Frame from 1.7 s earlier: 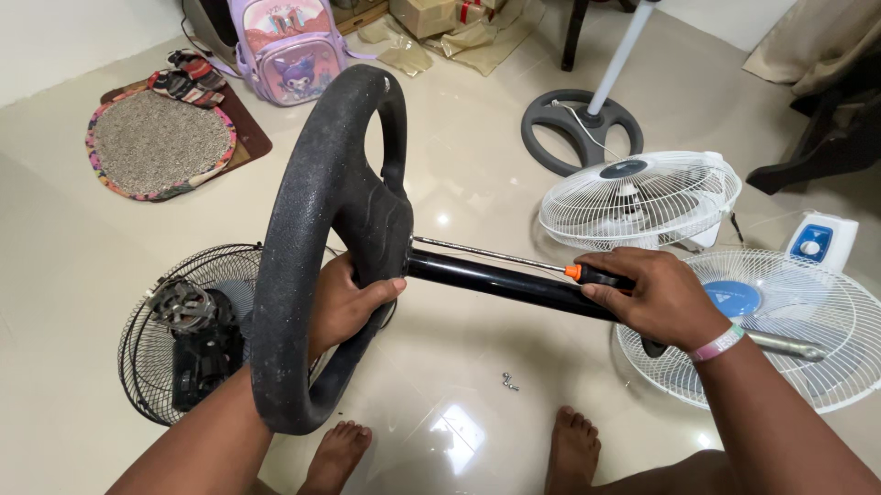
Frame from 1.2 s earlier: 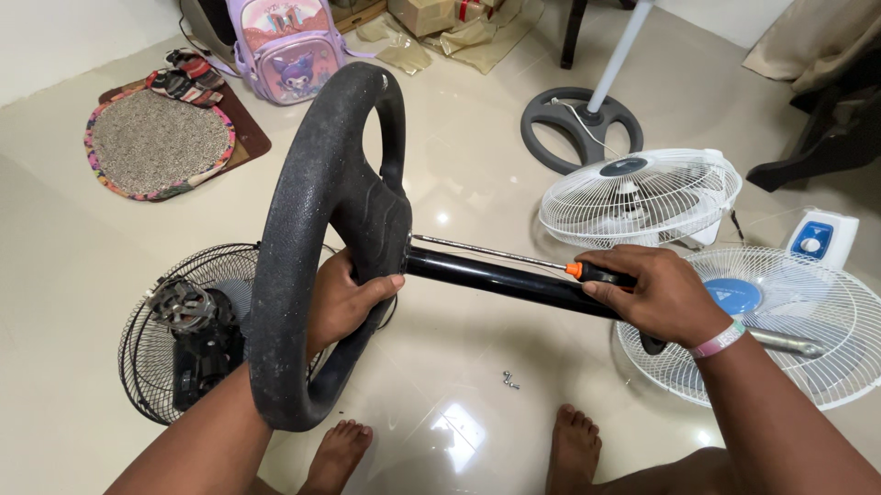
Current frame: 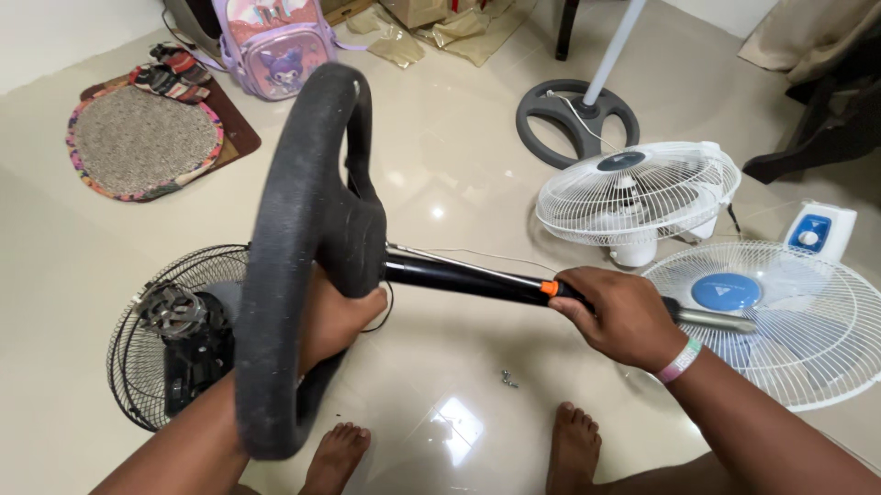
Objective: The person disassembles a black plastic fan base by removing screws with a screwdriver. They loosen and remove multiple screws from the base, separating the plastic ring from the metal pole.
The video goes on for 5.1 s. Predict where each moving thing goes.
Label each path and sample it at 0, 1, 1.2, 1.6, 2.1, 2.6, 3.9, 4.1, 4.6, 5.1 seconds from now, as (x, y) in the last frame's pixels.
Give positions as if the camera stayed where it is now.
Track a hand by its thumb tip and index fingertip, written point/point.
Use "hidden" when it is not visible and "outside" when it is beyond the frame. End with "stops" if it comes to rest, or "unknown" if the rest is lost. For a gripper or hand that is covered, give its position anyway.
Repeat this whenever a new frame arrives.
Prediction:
black fan base with attached pole: (352, 250) (357, 262) (356, 258) (346, 253) (345, 244) (360, 253) (358, 247) (360, 248) (377, 255) (387, 260)
orange and black screwdriver: (545, 287) (551, 274) (550, 272) (546, 274) (550, 264) (562, 270) (574, 270) (570, 279) (586, 274) (608, 275)
left hand: (382, 298)/(366, 294) (391, 299)/(380, 294) (386, 299)/(375, 297) (384, 285)/(373, 283) (381, 282)/(372, 287) (398, 285)/(374, 267) (398, 288)/(385, 293) (400, 285)/(383, 284) (412, 293)/(391, 279) (421, 298)/(399, 283)
right hand: (552, 306)/(559, 286) (541, 284)/(542, 278) (536, 278)/(536, 273) (511, 277)/(516, 266) (519, 265)/(521, 259) (509, 272)/(516, 261) (494, 259)/(491, 258) (476, 269)/(488, 261) (489, 255)/(488, 251) (490, 264)/(484, 259)

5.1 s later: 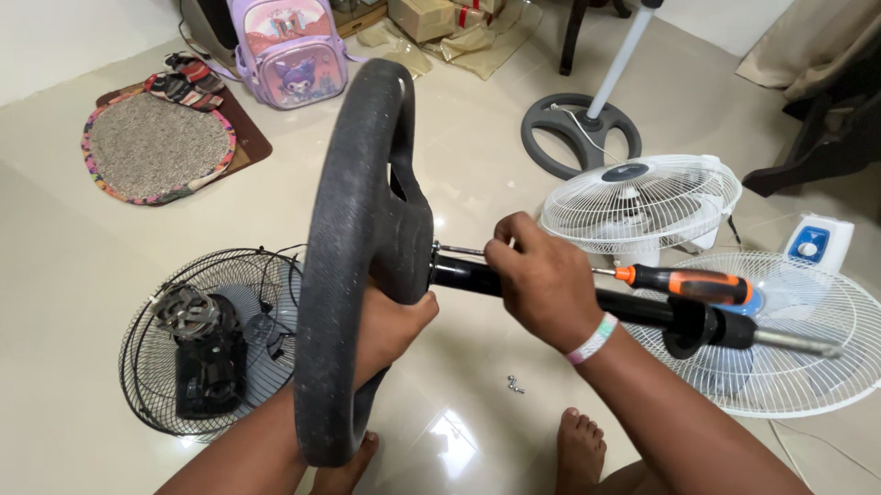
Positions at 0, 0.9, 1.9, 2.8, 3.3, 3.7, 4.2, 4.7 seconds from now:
black fan base with attached pole: (402, 256) (414, 260) (419, 280) (422, 288) (429, 291) (429, 295) (441, 298) (481, 298)
orange and black screwdriver: (617, 274) (611, 299) (519, 329) (519, 330) (519, 334) hidden hidden hidden
left hand: (434, 294)/(413, 279) (442, 299)/(421, 278) (419, 307)/(423, 262) (424, 296)/(431, 285) (425, 293)/(436, 289) (425, 298)/(434, 287) (433, 305)/(444, 289) (444, 337)/(460, 290)
right hand: (502, 261)/(496, 257) (480, 269)/(488, 267) (461, 300)/(459, 302) (459, 298)/(458, 305) (458, 298)/(453, 302) (453, 306)/(452, 297) (461, 305)/(458, 309) (500, 318)/(494, 311)

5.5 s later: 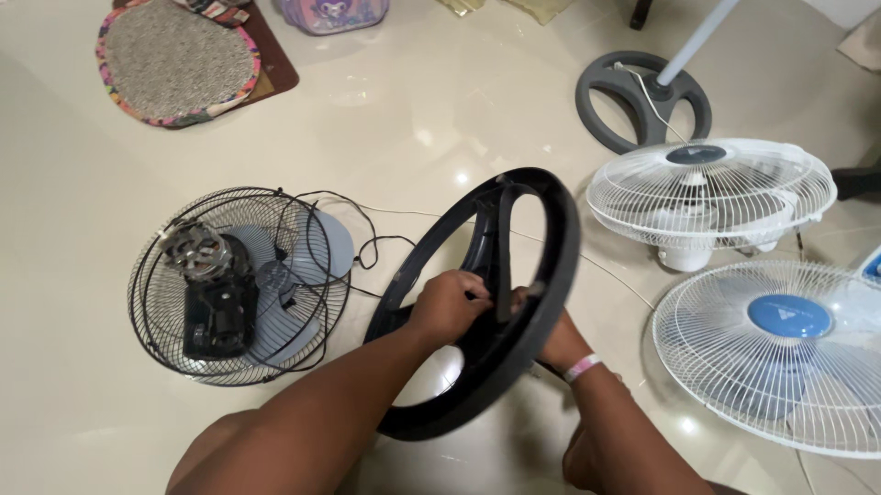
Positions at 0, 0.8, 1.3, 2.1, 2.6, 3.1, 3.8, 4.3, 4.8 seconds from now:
left hand: (488, 304)/(483, 298) (496, 293)/(497, 287) (492, 289)/(497, 282) stops
right hand: (510, 313)/(512, 309) (516, 304)/(517, 299) (521, 307)/(521, 302) (514, 298)/(513, 301) (510, 295)/(509, 297) (508, 306)/(507, 298) (508, 298)/(507, 294) stops

